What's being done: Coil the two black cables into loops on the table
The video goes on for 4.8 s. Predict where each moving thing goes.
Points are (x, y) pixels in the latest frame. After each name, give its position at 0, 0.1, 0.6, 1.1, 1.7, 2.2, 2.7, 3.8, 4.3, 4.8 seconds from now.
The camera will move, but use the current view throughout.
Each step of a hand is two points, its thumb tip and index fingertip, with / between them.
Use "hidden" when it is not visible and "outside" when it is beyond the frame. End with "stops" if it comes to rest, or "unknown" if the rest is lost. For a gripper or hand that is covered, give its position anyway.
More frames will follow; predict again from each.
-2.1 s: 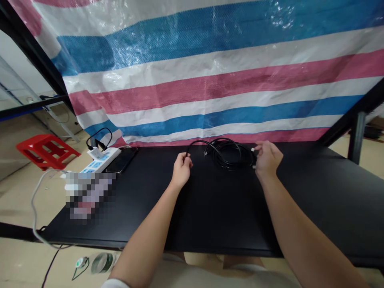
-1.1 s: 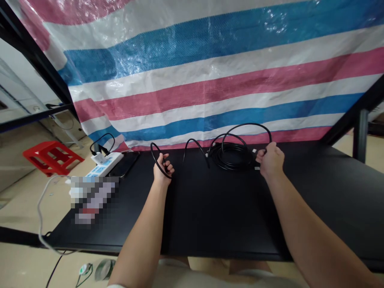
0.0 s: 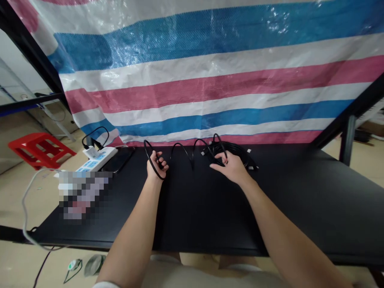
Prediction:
black cable with metal plugs: (192, 154) (192, 154) (204, 143) (214, 145) (195, 159) (189, 164) (185, 163) (181, 156) (178, 155) (178, 155)
black cable with metal plugs: hidden hidden hidden hidden (230, 155) (230, 155) (230, 155) (232, 148) (230, 149) (220, 146)
left hand: (155, 151)/(159, 154) (155, 151)/(159, 153) (156, 147)/(158, 156) (165, 145)/(164, 163) (177, 152)/(178, 161) (173, 162)/(175, 152) (183, 169)/(188, 166) (178, 166)/(179, 157) (202, 165)/(197, 153) (187, 152)/(185, 154)
right hand: (211, 164)/(223, 161) (211, 160)/(224, 162) (230, 147)/(238, 150) (231, 147)/(237, 149) (204, 156)/(207, 161) (199, 167)/(203, 161) (192, 173)/(190, 167) (247, 142)/(251, 148) (250, 144)/(254, 157) (232, 152)/(234, 150)

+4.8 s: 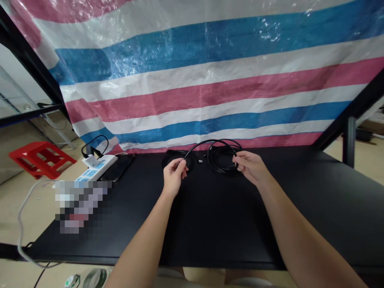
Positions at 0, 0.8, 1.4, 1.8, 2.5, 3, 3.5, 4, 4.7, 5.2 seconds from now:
black cable with metal plugs: (219, 152) (201, 153) (203, 153) (198, 156) (206, 146) (213, 151) (205, 165) (196, 163) (173, 160) (173, 162)
left hand: (187, 159)/(185, 161) (156, 150)/(162, 163) (137, 159)/(143, 164) (141, 159)/(146, 163) (152, 153)/(158, 162) (173, 155)/(172, 163) (187, 165)/(187, 167) (180, 162)/(174, 158) (171, 169)/(164, 158) (180, 176)/(189, 167)
right hand: (232, 158)/(234, 156) (245, 159)/(246, 162) (286, 150)/(288, 150) (238, 156)/(248, 155) (245, 146)/(244, 152) (235, 145)/(234, 157) (237, 152)/(221, 169) (208, 162)/(209, 168) (188, 158)/(190, 159) (200, 156)/(198, 157)

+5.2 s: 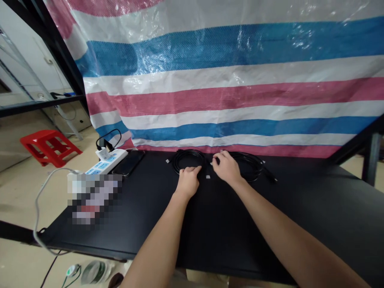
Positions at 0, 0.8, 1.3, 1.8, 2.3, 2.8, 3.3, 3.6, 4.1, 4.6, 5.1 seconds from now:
black cable with metal plugs: (189, 162) (208, 164) stops
black cable with metal plugs: (246, 167) (243, 161) (242, 157) (223, 156) (212, 155) (221, 155) (224, 156) (223, 156) (231, 153) (235, 152) (232, 159)
left hand: (193, 176)/(202, 168) (200, 175)/(200, 162) (211, 170)/(209, 163) unknown
right hand: (214, 158)/(211, 159) (259, 159)/(261, 162) (263, 170)/(261, 167) (275, 158)/(273, 160) (264, 166)/(264, 161) (262, 160)/(263, 162) (292, 153)/(286, 156) (265, 159)/(280, 157) unknown

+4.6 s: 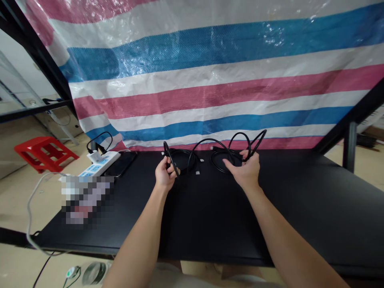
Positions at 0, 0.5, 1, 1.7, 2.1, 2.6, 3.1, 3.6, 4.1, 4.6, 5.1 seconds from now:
black cable with metal plugs: (219, 148) (216, 155) (201, 157) (212, 162) (199, 157) (175, 158) (174, 159) (181, 158) stops
left hand: (167, 155)/(167, 164) (187, 158)/(184, 171) (187, 164)/(188, 168) (198, 164)/(195, 163) (186, 159)/(181, 155) (167, 160)/(166, 157) (187, 173)/(190, 171) (188, 170)/(191, 168) (186, 172)/(193, 170) (187, 168)/(189, 167) (200, 170)/(194, 156)
right hand: (224, 158)/(241, 157) (248, 145)/(238, 166) (201, 177)/(213, 174) (238, 148)/(234, 168) (211, 156)/(209, 166) (190, 154)/(191, 161) (191, 157)/(190, 155) (237, 159)/(236, 159) (241, 163)/(242, 164) (243, 153)/(247, 152) (245, 154)/(244, 156)

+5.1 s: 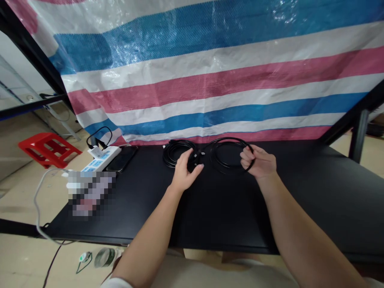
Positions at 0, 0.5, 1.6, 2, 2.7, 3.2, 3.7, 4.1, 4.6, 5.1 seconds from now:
black cable with metal plugs: (231, 154) (223, 154) (208, 152) (213, 151) (218, 148) (221, 147) (214, 151) (208, 159) (198, 157) (181, 151)
left hand: (200, 164)/(195, 150) (183, 148)/(184, 163) (154, 147)/(160, 157) (137, 151)/(144, 159) (155, 149)/(157, 154) (172, 150)/(173, 155) (189, 152)/(188, 158) (187, 151)/(188, 155) (180, 150)/(183, 151) (166, 149)/(166, 149)
right hand: (247, 146)/(246, 149) (259, 142)/(248, 143) (249, 146)/(251, 150) (281, 144)/(276, 147) (246, 140)/(252, 147) (231, 144)/(244, 150) (261, 143)/(237, 155) (220, 157)/(229, 160) (205, 153)/(209, 158) (193, 144)/(194, 153)

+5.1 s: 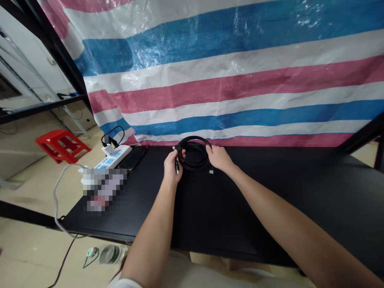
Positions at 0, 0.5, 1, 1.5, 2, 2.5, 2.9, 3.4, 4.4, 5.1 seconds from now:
black cable with metal plugs: (194, 153) (191, 155) (190, 155) (198, 158) (235, 157) (247, 156) (247, 156) (246, 156) (244, 151) (237, 150)
left hand: (178, 149)/(178, 150) (181, 159)/(179, 153) (187, 161)/(185, 158) (182, 158)/(185, 159) (179, 160)/(181, 160) (179, 159)/(181, 159) (181, 160)/(182, 158) (183, 160)/(185, 160) (207, 168)/(205, 159) (194, 150)/(191, 162)
right hand: (205, 146)/(206, 155) (198, 147)/(202, 146) (194, 155)/(196, 156) (198, 173)/(202, 166) (242, 163)/(247, 169) (263, 155)/(263, 151) (274, 154)/(271, 158) (270, 157)/(267, 160) (266, 156)/(263, 154) (298, 152)/(285, 150)

